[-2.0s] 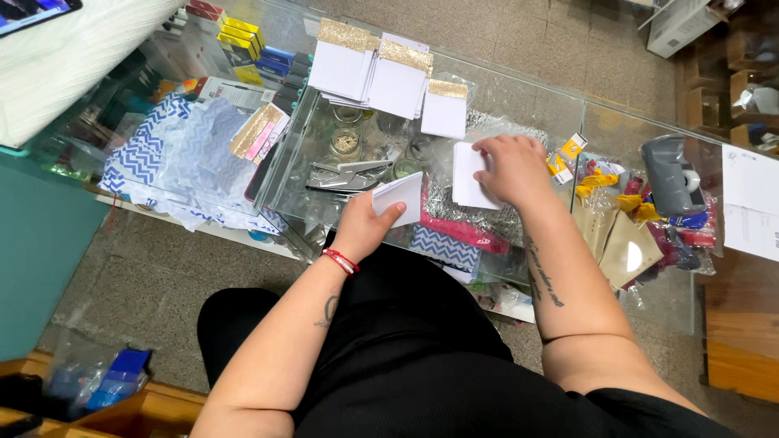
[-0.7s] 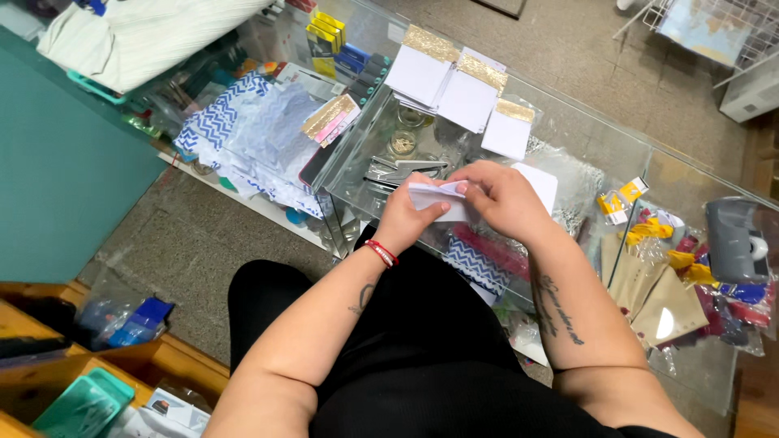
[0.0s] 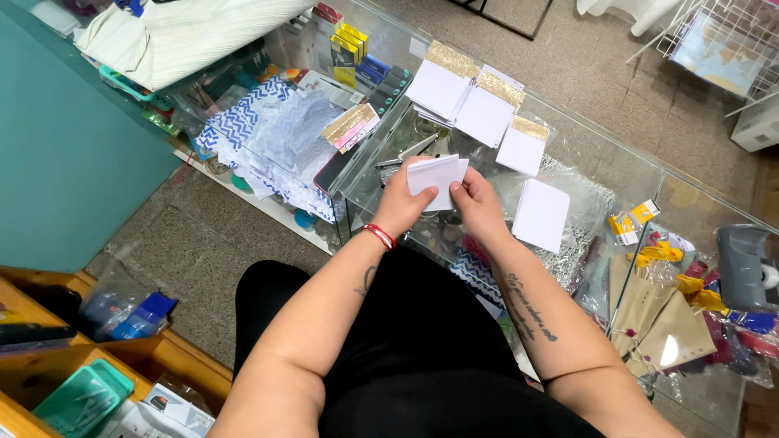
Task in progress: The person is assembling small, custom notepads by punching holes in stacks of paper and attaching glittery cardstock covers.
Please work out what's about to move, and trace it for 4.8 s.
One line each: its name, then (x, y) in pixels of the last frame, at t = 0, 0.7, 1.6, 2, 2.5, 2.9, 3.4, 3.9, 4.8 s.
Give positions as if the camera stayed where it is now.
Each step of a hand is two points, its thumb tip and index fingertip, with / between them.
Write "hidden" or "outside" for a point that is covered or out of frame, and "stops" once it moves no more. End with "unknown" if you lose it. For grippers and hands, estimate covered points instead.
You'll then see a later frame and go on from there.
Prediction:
white paper stack (notepad): (437, 180) (422, 167) (422, 163) (422, 164) (414, 177) (414, 181) (415, 189) (410, 197) (410, 130)
narrow gold glitter cover strip: (346, 122) (346, 122) (361, 113) (350, 119) (396, 132) (405, 149) (405, 158) (399, 169) (403, 169)
left hand: (436, 189)/(432, 160) (408, 180)/(411, 150) (352, 146)/(365, 125) (342, 137)/(338, 116) (386, 141)/(388, 128) (393, 161)/(396, 147) (399, 168)/(398, 159) (398, 176)/(397, 174) (401, 160)/(392, 157)
right hand: (456, 183)/(448, 169) (438, 173)/(430, 171) (440, 170)/(434, 162) (436, 169)/(431, 155) (433, 175)/(425, 156) (433, 179)/(424, 155) (429, 182)/(419, 157) (424, 189)/(410, 167) (417, 176)/(435, 143)

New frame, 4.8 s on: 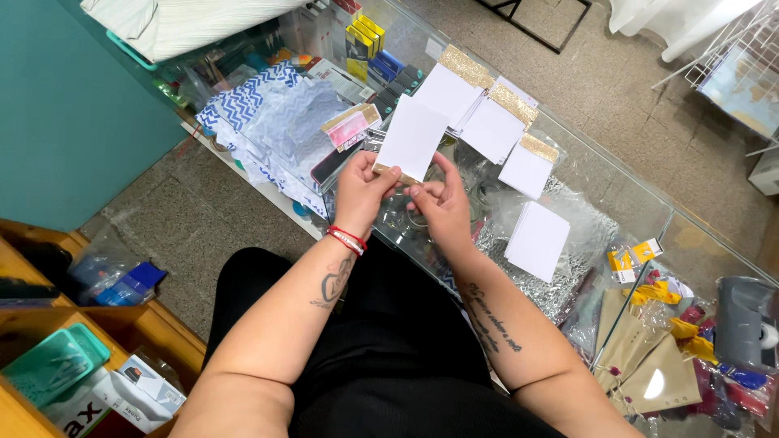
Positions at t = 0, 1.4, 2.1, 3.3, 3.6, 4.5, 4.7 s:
white paper stack (notepad): (411, 139) (410, 146) (375, 128) (358, 111) (368, 109) (392, 109) (395, 108)
narrow gold glitter cover strip: (400, 176) (408, 183) (395, 167) (389, 140) (399, 141) (427, 144) (430, 144)
metal plier stapler: (371, 142) (371, 142) (416, 145) (401, 174) (405, 173) (426, 175) (427, 175)
left hand: (398, 169)/(389, 164) (395, 178)/(399, 172) (374, 165)/(380, 162) (371, 147)/(372, 144) (379, 147)/(380, 146) (405, 155)/(403, 147) (408, 155)/(405, 151)
right hand: (413, 188)/(436, 155) (425, 182)/(432, 163) (416, 169)/(414, 146) (407, 189)/(409, 159) (410, 189)/(411, 158) (415, 187)/(423, 192) (417, 186)/(422, 189)

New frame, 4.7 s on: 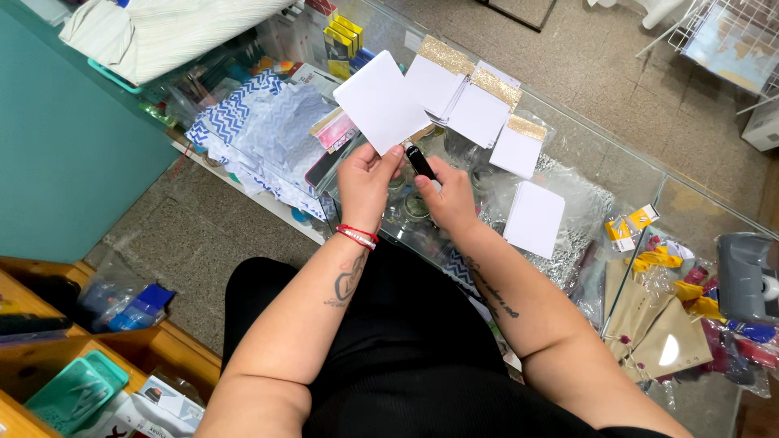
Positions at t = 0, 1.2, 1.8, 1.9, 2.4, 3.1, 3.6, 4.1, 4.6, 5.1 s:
white paper stack (notepad): (382, 102) (344, 111) (359, 120) (368, 121) (383, 130) (436, 153) (531, 147) (523, 147) stops
narrow gold glitter cover strip: (420, 134) (373, 144) (360, 161) (354, 156) (354, 147) (428, 140) (541, 122) stops
metal plier stapler: (421, 164) (397, 170) (396, 171) (396, 171) (396, 173) (437, 167) stops
left hand: (400, 147)/(396, 144) (361, 152)/(355, 141) (364, 161)/(352, 145) (363, 161)/(353, 148) (360, 159)/(353, 149) (400, 164)/(404, 140) (422, 207)/(431, 202) stops
right hand: (412, 177)/(418, 179) (396, 193)/(413, 157) (397, 193)/(412, 157) (397, 193)/(413, 156) (397, 192)/(414, 154) (460, 150)/(459, 150) (556, 147)/(572, 140) (549, 165)/(550, 156) (536, 179)/(537, 168) (541, 207)/(547, 191)

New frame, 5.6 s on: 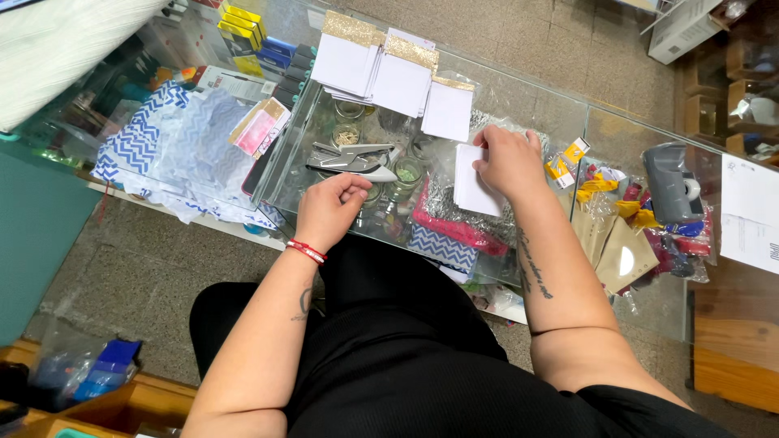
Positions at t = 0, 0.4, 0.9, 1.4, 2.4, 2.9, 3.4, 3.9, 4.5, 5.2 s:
white paper stack (notepad): (477, 179) (477, 178) (478, 179) (431, 186) (338, 164) (339, 161) (334, 167) (332, 170) stops
pink cardstock strip: (257, 130) (257, 130) (257, 130) (257, 130) (257, 130) (257, 130) (257, 130) (266, 128) (212, 123) (208, 126)
left hand: (361, 195)/(368, 188) (362, 196)/(369, 190) (362, 196)/(369, 190) (380, 206)/(383, 189) (322, 177)/(320, 156) (321, 183)/(323, 163) (253, 148)/(245, 126) (257, 152)/(254, 134) (202, 138)/(196, 127) (265, 141)/(249, 117)
right hand: (477, 169)/(478, 148) (478, 168)/(479, 148) (478, 169)/(481, 150) (441, 170)/(439, 161) (348, 171)/(343, 157) (346, 168)/(343, 155) (347, 168)/(340, 158) (343, 169)/(336, 161) stops

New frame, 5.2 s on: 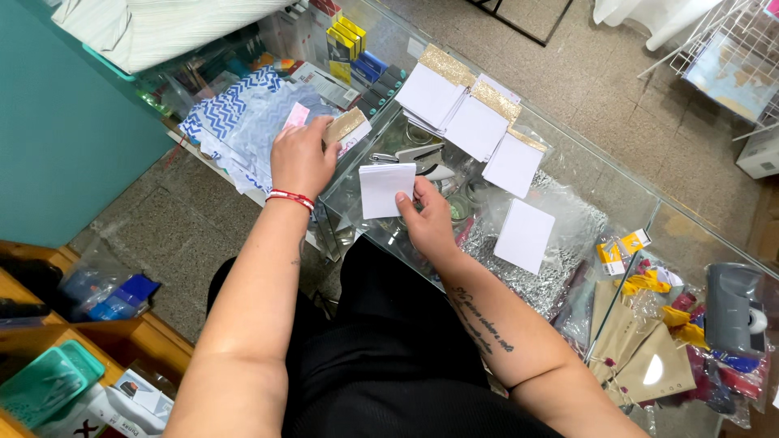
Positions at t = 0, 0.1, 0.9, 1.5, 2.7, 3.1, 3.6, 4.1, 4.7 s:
metal plier stapler: (415, 158) (415, 158) (415, 158) (415, 158) (415, 158) (415, 158) (415, 158) (415, 158) (390, 170)
white paper stack (notepad): (386, 190) (387, 190) (387, 196) (388, 203) (395, 184) (396, 188) (391, 190) (353, 135) (343, 125)
wide gold glitter cover strip: (344, 124) (343, 123) (378, 159) (381, 175) (364, 173) (364, 182) (361, 203) (366, 171) (365, 160)
left hand: (336, 145)/(330, 121) (335, 144)/(326, 119) (365, 177)/(370, 152) (370, 181)/(376, 174) (368, 175)/(365, 169) (372, 182)/(356, 196) (368, 202)/(366, 193) (359, 165)/(348, 149) (355, 156)/(345, 141)
right hand: (398, 193)/(394, 184) (399, 193)/(394, 184) (399, 196)/(394, 176) (399, 199)/(394, 176) (401, 183)/(407, 182) (402, 186)/(408, 184) (405, 187)/(417, 169) (413, 191)/(409, 186) (385, 187)/(412, 145)

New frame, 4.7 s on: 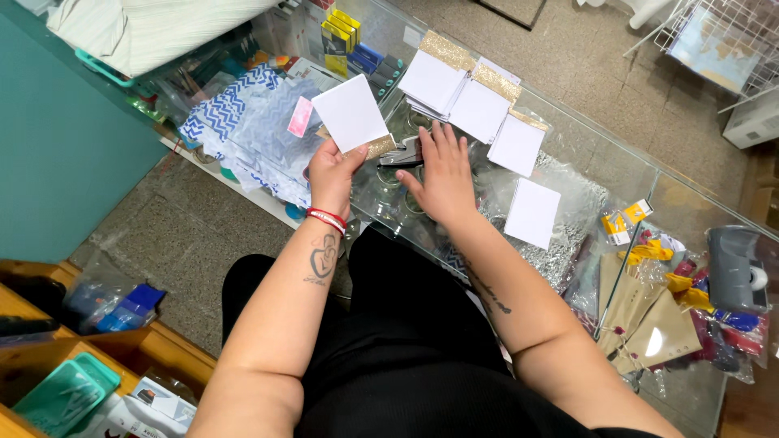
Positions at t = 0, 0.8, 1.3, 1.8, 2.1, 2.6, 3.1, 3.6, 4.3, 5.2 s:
metal plier stapler: (404, 155) (394, 163) (392, 168) (392, 164) (393, 163) (398, 166) (403, 167) (402, 176) (404, 175) (397, 180)
white paper stack (notepad): (352, 114) (336, 127) (342, 125) (342, 119) (343, 118) (349, 122) (353, 124) (336, 114) (360, 120) (389, 131)
wide gold glitter cover strip: (376, 147) (375, 138) (382, 142) (379, 141) (380, 141) (387, 143) (392, 144) (372, 133) (379, 153) (372, 167)
left hand: (366, 144)/(354, 130) (367, 148)/(350, 134) (368, 148)/(357, 137) (366, 146)/(356, 136) (364, 145)/(357, 139) (369, 155)/(365, 153) (376, 156)/(372, 153) (364, 148)/(363, 141) (373, 161)/(369, 148) (381, 165)/(372, 150)
right hand: (397, 173)/(421, 130) (390, 182)/(406, 154) (385, 182)/(403, 164) (385, 169)/(407, 176) (386, 169)/(408, 174) (391, 171)/(415, 178) (396, 177)/(418, 178) (396, 198)/(421, 171) (399, 194)/(424, 164) (399, 156)/(390, 128)

